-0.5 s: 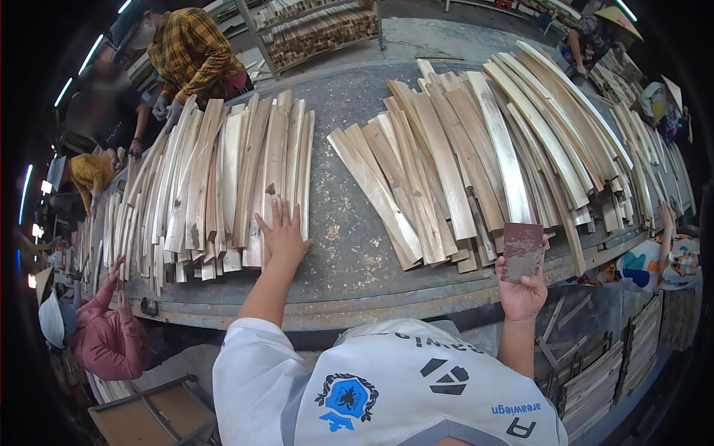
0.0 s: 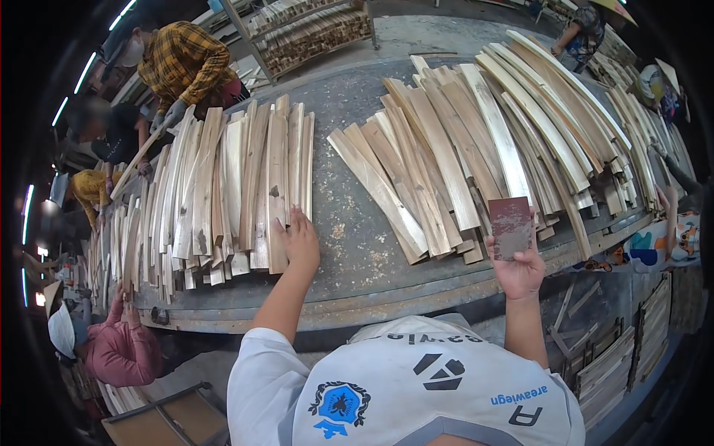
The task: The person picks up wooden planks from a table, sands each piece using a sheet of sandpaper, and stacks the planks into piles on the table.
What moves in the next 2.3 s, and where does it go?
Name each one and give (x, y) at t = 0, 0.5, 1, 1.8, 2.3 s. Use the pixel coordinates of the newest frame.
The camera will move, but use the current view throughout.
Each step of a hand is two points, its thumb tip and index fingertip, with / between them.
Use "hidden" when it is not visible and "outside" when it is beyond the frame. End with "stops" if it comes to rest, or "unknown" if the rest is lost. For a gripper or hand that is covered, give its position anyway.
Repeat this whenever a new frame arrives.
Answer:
reddish sandpaper sheet: (511, 229) (500, 241) (511, 203) (406, 235) (360, 248)
pale wooden plank with dark knot: (307, 178) (326, 187) (328, 183) (351, 226) (348, 247)
left hand: (308, 235)/(301, 212) (326, 261)/(311, 236) (341, 250)/(328, 243) (384, 289)/(358, 278) (385, 303)/(365, 294)
right hand: (520, 259)/(528, 207) (508, 274)/(517, 219) (526, 233)/(521, 182) (442, 249)/(405, 229) (385, 261)/(351, 261)

